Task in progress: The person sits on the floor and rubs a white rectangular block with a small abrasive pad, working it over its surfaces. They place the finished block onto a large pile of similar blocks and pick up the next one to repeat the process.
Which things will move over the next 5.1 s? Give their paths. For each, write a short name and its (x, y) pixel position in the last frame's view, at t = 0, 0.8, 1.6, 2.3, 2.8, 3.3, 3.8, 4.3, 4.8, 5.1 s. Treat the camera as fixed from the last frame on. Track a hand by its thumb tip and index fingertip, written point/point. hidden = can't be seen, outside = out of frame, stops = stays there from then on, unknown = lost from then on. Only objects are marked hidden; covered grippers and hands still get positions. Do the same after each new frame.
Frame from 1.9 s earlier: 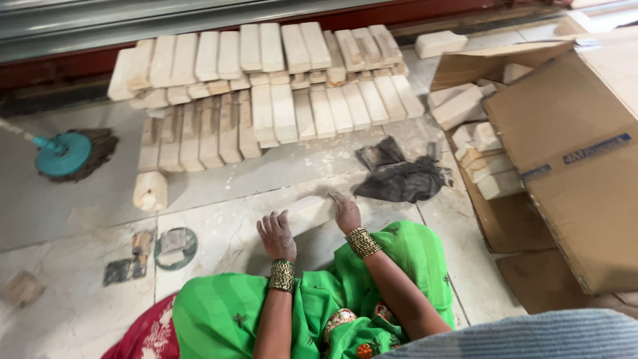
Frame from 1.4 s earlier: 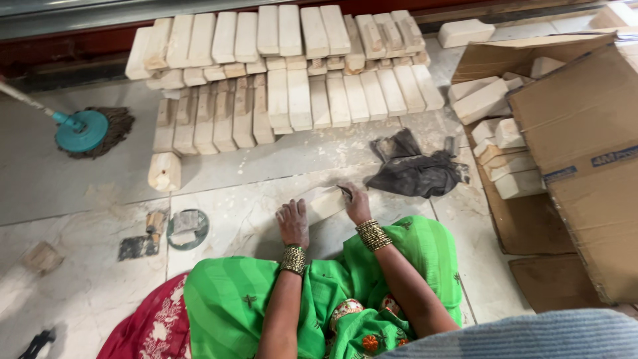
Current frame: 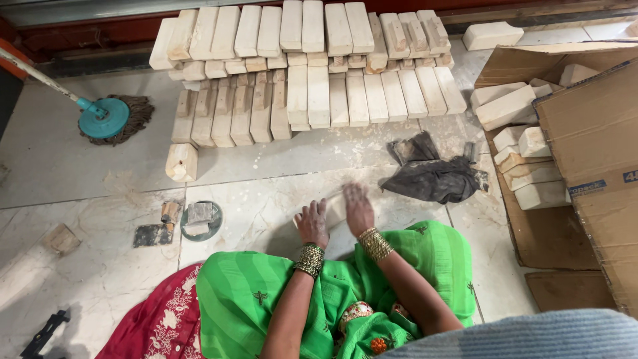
white rectangular block: (334, 209) (328, 202) (336, 191) (331, 196) (332, 195) (332, 199) (339, 196) (339, 197) (337, 197) (331, 196)
small dark abrasive pad: hidden (343, 186) hidden hidden hidden hidden hidden (347, 202) (344, 201) (343, 197)
left hand: (320, 221)/(323, 198) (336, 215)/(316, 190) (348, 195)/(340, 174) (348, 207)/(330, 171) (351, 208)/(333, 170) (352, 210)/(334, 171) (355, 208)/(334, 169) (355, 209)/(334, 175) (354, 210)/(330, 177) (352, 207)/(326, 174)
right hand: (353, 199)/(341, 175) (351, 197)/(339, 180) (343, 213)/(331, 190) (337, 197)/(331, 174) (339, 197)/(333, 173) (340, 201)/(330, 179) (341, 182)/(329, 161) (350, 212)/(343, 194) (344, 213)/(340, 194) (334, 193)/(331, 178)

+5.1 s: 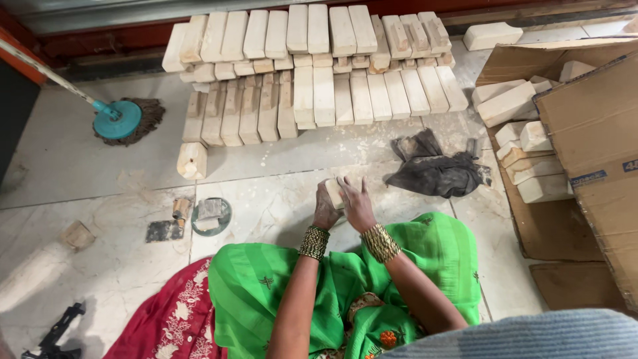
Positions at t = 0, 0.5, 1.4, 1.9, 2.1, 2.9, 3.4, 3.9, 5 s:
white rectangular block: (336, 194) (337, 196) (337, 194) (337, 194) (335, 205) (321, 197) (329, 192) (332, 198) (336, 204)
left hand: (357, 205)/(331, 172) (354, 209)/(341, 176) (352, 210)/(333, 174) (356, 212)/(318, 177) (333, 212)/(334, 181) (314, 208)/(303, 191) (324, 215)/(306, 177) (324, 220)/(314, 187) (324, 226)/(322, 194)
right hand: (339, 191)/(336, 176) (360, 206)/(347, 182) (359, 198)/(346, 173) (364, 204)/(351, 177) (356, 198)/(346, 174) (359, 205)/(351, 182) (355, 204)/(345, 181) (354, 208)/(334, 183) (360, 197)/(350, 171)

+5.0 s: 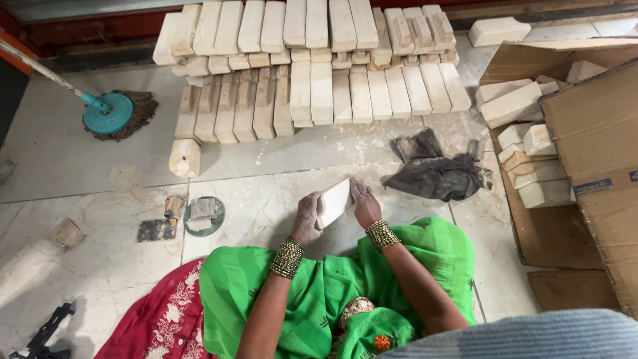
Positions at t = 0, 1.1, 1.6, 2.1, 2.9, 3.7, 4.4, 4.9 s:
left hand: (321, 225)/(320, 193) (321, 223)/(319, 189) (318, 221)/(316, 188) (317, 220)/(313, 185) (320, 220)/(311, 186) (320, 217)/(305, 182) (321, 215)/(318, 199) (321, 215)/(321, 208)
right hand: (358, 196)/(348, 169) (328, 196)/(338, 168) (329, 198)/(341, 170) (325, 204)/(339, 174) (311, 213)/(315, 181) (325, 197)/(322, 181) (320, 210)/(321, 182) (332, 195)/(333, 179)

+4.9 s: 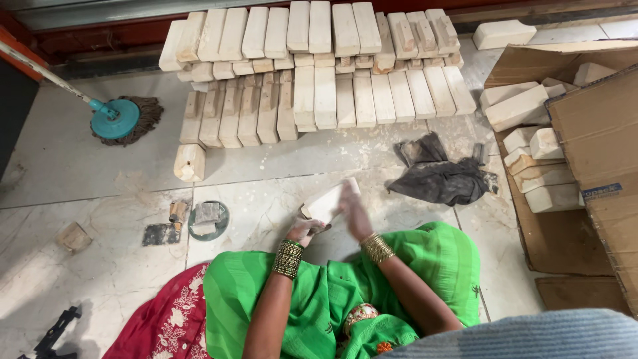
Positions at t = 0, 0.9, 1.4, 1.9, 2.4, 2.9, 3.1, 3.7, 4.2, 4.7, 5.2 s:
white rectangular block: (328, 202) (320, 187) (318, 193) (322, 197) (329, 198) (330, 199) (331, 202) (321, 197) (326, 193) (320, 193) (316, 191)
small dark abrasive pad: hidden (369, 187) (364, 189) (331, 198) (328, 199) (357, 191) (368, 188) (321, 199) (323, 194) (321, 175) hidden
left hand: (325, 219)/(325, 211) (327, 194)/(319, 170) (310, 187)/(297, 172) (319, 228)/(291, 201) (312, 219)/(306, 197) (313, 219)/(308, 198) (321, 227)/(307, 199) (331, 202)/(306, 181) (330, 190)/(314, 176) (331, 192)/(317, 174) (325, 186)/(310, 170)
right hand: (335, 198)/(337, 182) (372, 180)/(370, 180) (367, 183)/(365, 174) (335, 210)/(326, 190) (331, 213)/(317, 190) (334, 211)/(321, 189) (367, 188)/(360, 168) (337, 216)/(321, 197) (324, 221)/(324, 192) (314, 210)/(325, 175) (302, 212)/(320, 177)

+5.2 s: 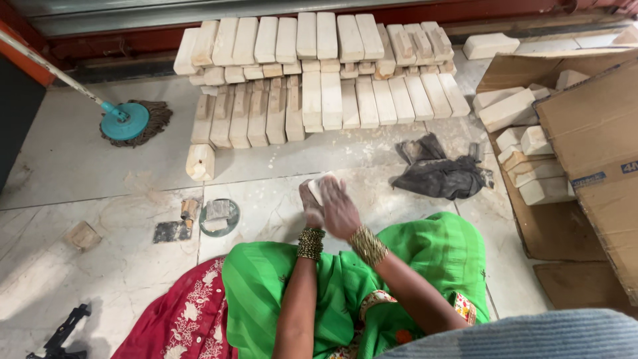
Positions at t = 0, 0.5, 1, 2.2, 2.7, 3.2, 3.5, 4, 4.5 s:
white rectangular block: (321, 191) (319, 190) (322, 191) (319, 196) (316, 202) (306, 207) stops
small dark abrasive pad: hidden hidden hidden (337, 179) (314, 198) (326, 204) (303, 201) (315, 207) (328, 206)
left hand: (329, 186)/(315, 171) (326, 181)/(311, 170) (330, 185)/(307, 174) (328, 191)/(298, 170) (269, 192)/(287, 180) (257, 202)/(277, 187) stops
right hand: (308, 211)/(325, 178) (311, 211)/(323, 176) (316, 208)/(327, 177) (341, 170)/(334, 166) (316, 213)/(313, 193) (327, 213)/(325, 194) (304, 215)/(302, 195) (311, 216)/(307, 200) (322, 208)/(316, 205)

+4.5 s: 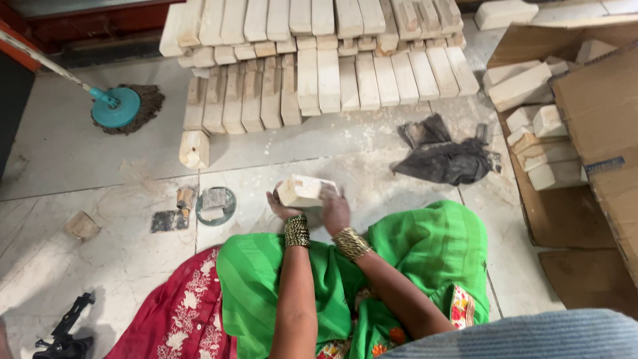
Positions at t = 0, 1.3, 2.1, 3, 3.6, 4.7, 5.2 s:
small dark abrasive pad: (328, 190) (310, 188) hidden hidden hidden (346, 199) (345, 192)
left hand: (256, 186)/(275, 168) (271, 180)/(291, 170) (267, 178)/(288, 168) (272, 175)/(295, 167) (257, 180)/(282, 167) (277, 166)/(281, 161) (311, 202)/(292, 162)
right hand: (322, 193)/(316, 190) (310, 198)/(307, 181) (334, 184)/(331, 172) (348, 190)/(338, 174) (321, 195)/(318, 181) (345, 186)/(342, 182) (348, 174)/(342, 170)

